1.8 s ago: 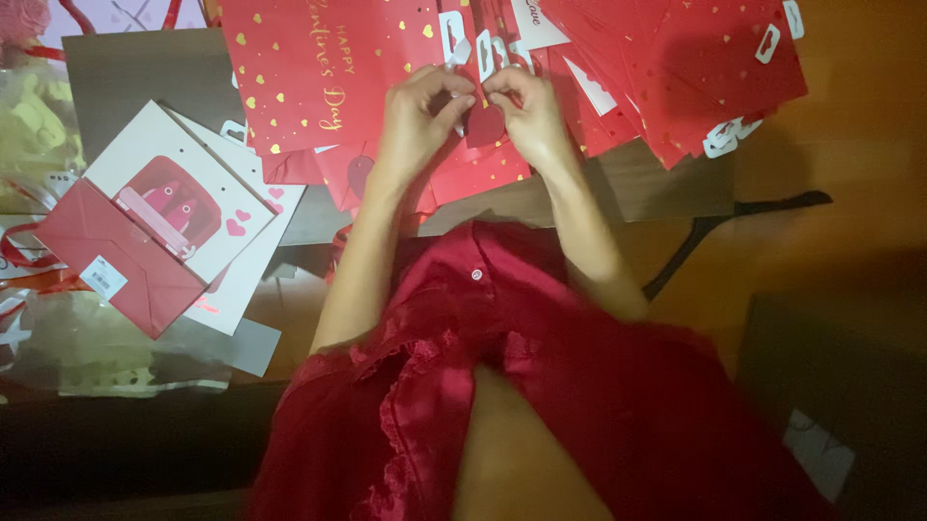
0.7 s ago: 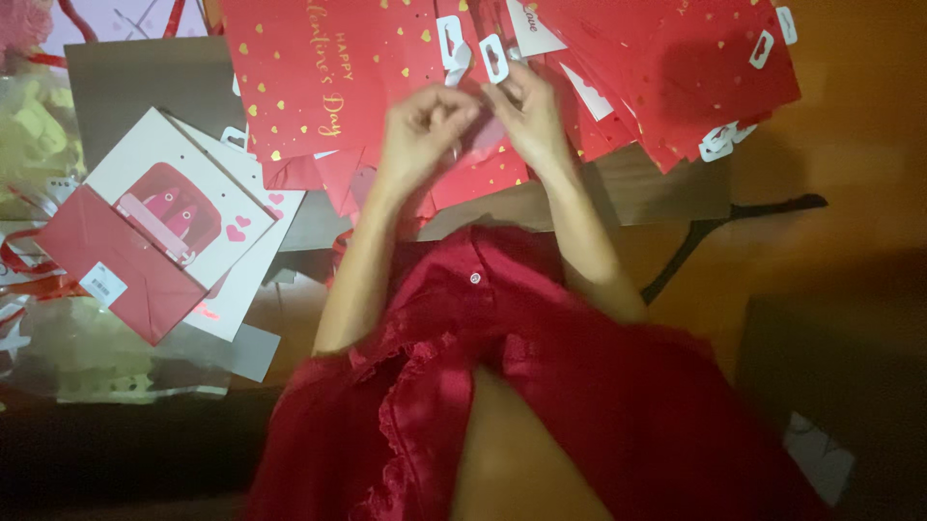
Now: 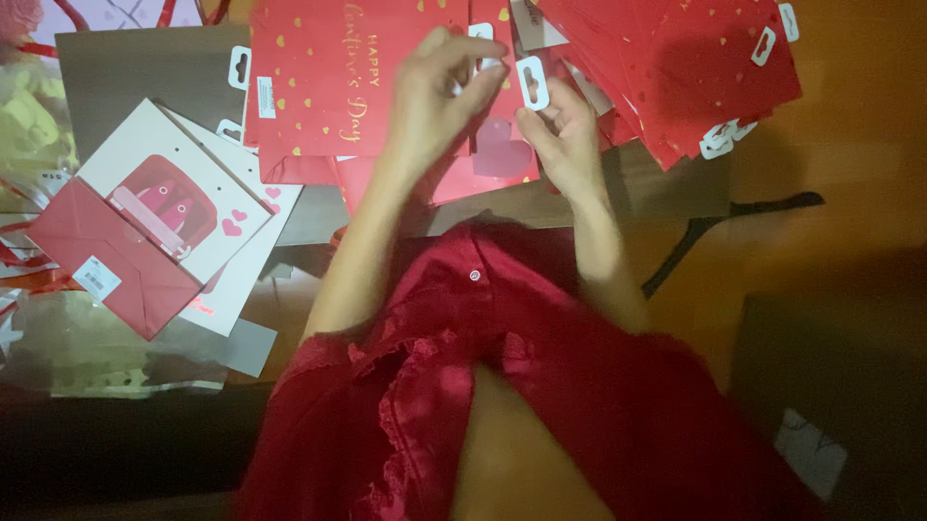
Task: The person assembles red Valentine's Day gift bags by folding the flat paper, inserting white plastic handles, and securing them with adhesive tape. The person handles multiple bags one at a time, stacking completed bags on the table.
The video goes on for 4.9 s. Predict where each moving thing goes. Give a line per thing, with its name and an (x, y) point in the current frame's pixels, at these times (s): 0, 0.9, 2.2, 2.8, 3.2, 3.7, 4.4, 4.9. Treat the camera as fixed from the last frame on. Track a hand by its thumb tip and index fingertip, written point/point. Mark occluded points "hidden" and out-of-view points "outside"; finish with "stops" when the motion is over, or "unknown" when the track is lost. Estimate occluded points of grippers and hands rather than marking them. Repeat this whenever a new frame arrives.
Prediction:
red Valentine's gift bag with gold hearts: (365, 61) (286, 53) stops
red Valentine's gift bag with gold hearts: (442, 104) (426, 94) (422, 94) (421, 95) (421, 94) (422, 95) (424, 93) (510, 86)
white ribbon handle: (485, 67) (462, 63) (461, 60) (459, 59) (460, 61) (461, 70) (456, 56) (395, 53)
left hand: (494, 66)/(490, 41) (484, 56)/(477, 53) (477, 51)/(472, 47) (478, 51)/(475, 45) (480, 53)/(475, 46) (483, 58)/(474, 56) (464, 52)/(469, 36) (408, 48)/(416, 23)
right hand: (522, 113)/(521, 102) (541, 79)/(527, 88) (492, 60)/(495, 50) (491, 59)/(492, 53) (492, 62)/(493, 50) (506, 38)/(497, 42) (536, 38)/(502, 46) (606, 63)/(599, 64)

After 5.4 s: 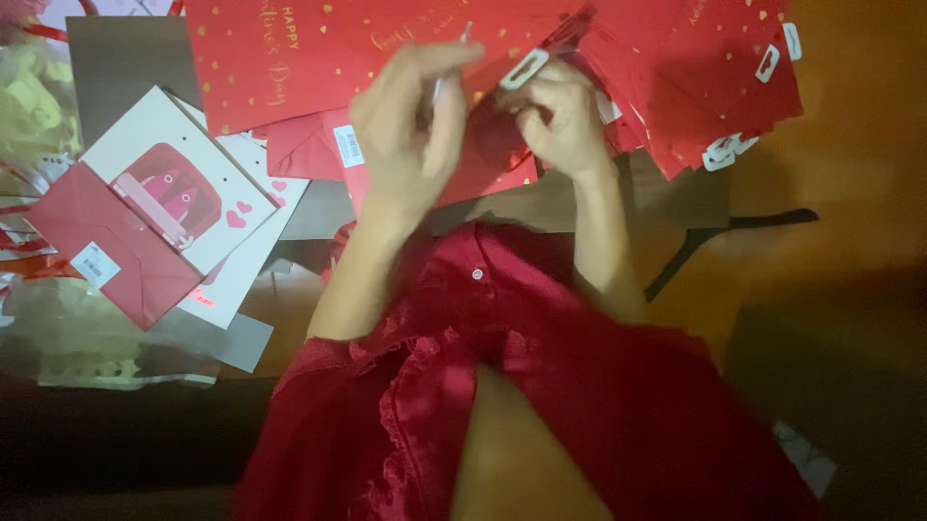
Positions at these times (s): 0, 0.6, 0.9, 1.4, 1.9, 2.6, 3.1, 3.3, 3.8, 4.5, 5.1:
red Valentine's gift bag with gold hearts: (442, 36) (439, 47) (432, 39) (428, 44) (433, 45) (410, 52) (603, 38) (667, 39) (628, 26) stops
white ribbon handle: (448, 69) (475, 25) (516, 38) (506, 39) (527, 62) (487, 26) (461, 17) (441, 14) (479, 28) (518, 75) (586, 160)
left hand: (446, 84)/(464, 66) (475, 59)/(466, 32) (497, 65)/(496, 59) (495, 61)/(500, 62) (507, 80)/(507, 76) (478, 52)/(483, 42) (454, 43)/(456, 31) (437, 33)/(441, 23) (471, 52)/(470, 52) (506, 93)/(506, 92) (494, 88)/(498, 72)
right hand: (527, 108)/(503, 98) (560, 88)/(538, 88) (543, 68)/(539, 58) (535, 73)/(535, 68) (536, 72)/(534, 68) (525, 82)/(516, 72) (708, 47)/(706, 39) (768, 58)/(784, 30) (601, 61)/(589, 41) (538, 68)/(537, 47) (676, 63)/(659, 52)

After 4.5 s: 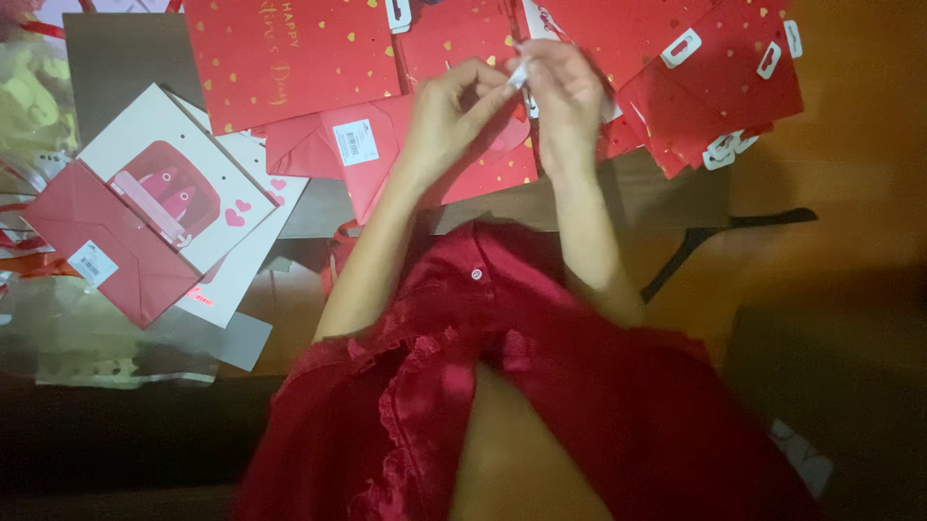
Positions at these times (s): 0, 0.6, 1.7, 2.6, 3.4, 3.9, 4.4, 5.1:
white ribbon handle: (519, 72) (589, 158) (540, 189) stops
left hand: (506, 91)/(507, 90) (494, 85)/(498, 70) (492, 83)/(484, 80) (493, 82)/(486, 80) (493, 81)/(486, 79) (488, 80)/(486, 78) (465, 64)/(467, 63) (501, 121)/(494, 110)
right hand: (538, 66)/(537, 45) (677, 62)/(659, 50) (505, 109)/(507, 82) (511, 97)/(510, 82) (505, 100)/(510, 85) (496, 108)/(506, 106) (492, 115)/(504, 113) (508, 114)/(510, 112)

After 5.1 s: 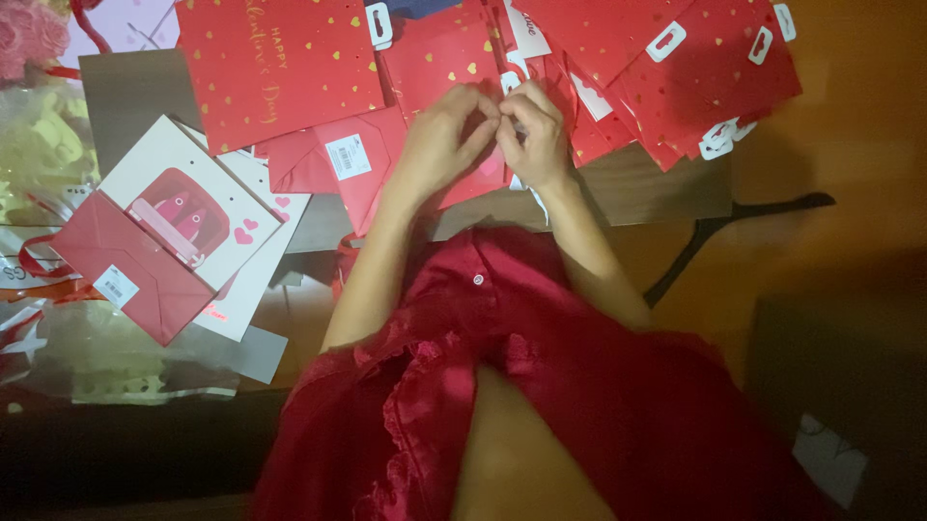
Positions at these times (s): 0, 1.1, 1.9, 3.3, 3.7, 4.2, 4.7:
red Valentine's gift bag with gold hearts: (422, 120) (404, 125) (407, 114) stops
red ribbon handle: hidden (459, 101) (454, 64) (462, 69) stops
left hand: (497, 125)/(488, 116) (454, 138)/(449, 129) (472, 99)/(464, 96) (478, 99)/(472, 98) (486, 108)/(480, 105) stops
right hand: (504, 118)/(506, 116) (523, 120)/(512, 121) (511, 102)/(500, 88) (495, 121)/(494, 104) (489, 115)/(491, 103) (499, 111)/(496, 104) (496, 108)/(495, 107)

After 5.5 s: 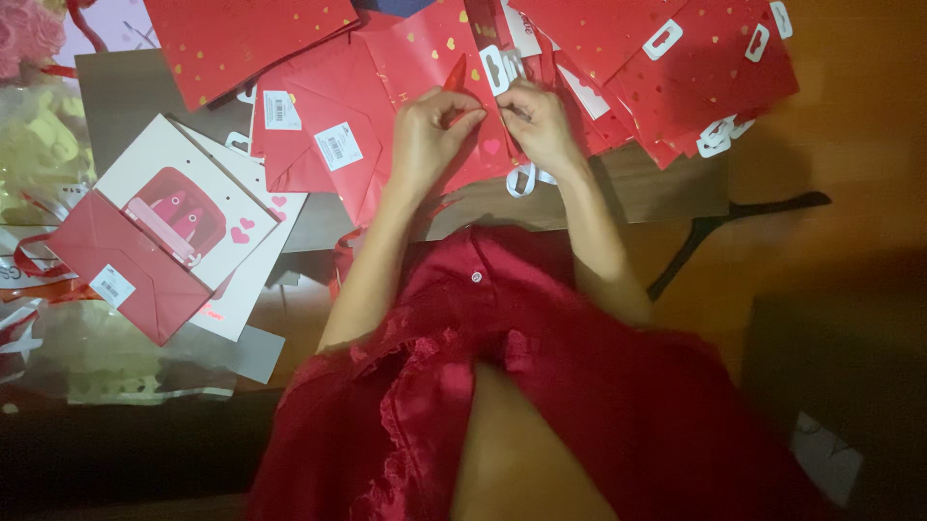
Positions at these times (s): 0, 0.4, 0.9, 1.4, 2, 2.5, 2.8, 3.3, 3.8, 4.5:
right hand: (503, 113)/(497, 106) (502, 115)/(495, 109) (504, 114)/(498, 109) (500, 112)/(493, 108) (500, 110)/(495, 108) (498, 111)/(496, 108) (501, 110)/(499, 108) (501, 110)/(498, 107) (501, 107)/(497, 107) (478, 106)/(481, 81)

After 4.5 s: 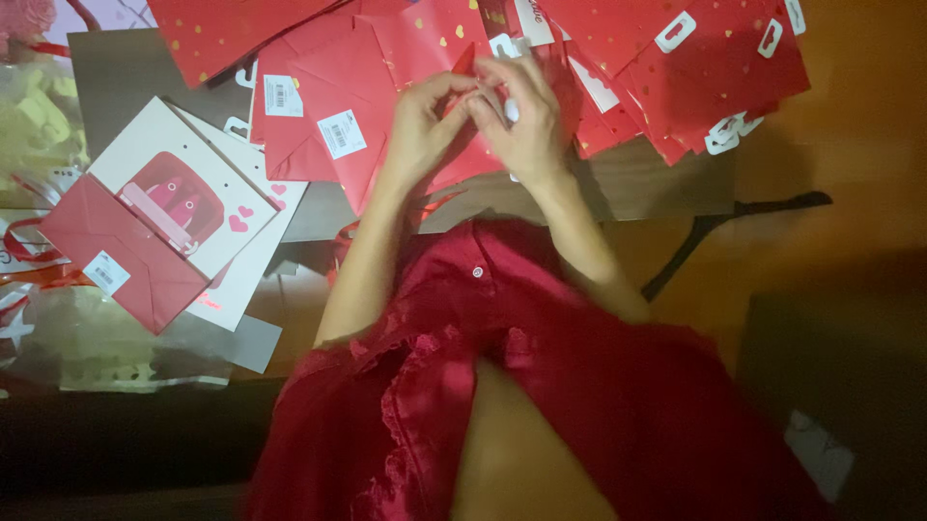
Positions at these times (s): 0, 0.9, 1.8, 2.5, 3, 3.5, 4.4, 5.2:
left hand: (477, 96)/(478, 89) (472, 88)/(469, 76) (474, 92)/(478, 83) (475, 96)/(478, 87) (474, 92)/(476, 83) (480, 90)/(483, 83) (440, 61)/(451, 37) (487, 54)/(484, 30)
right hand: (482, 97)/(487, 70) (493, 92)/(487, 75) (487, 95)/(493, 84) (493, 96)/(497, 93) (492, 97)/(496, 90) (496, 92)/(498, 87) (477, 67)/(471, 38) (499, 56)/(494, 32)

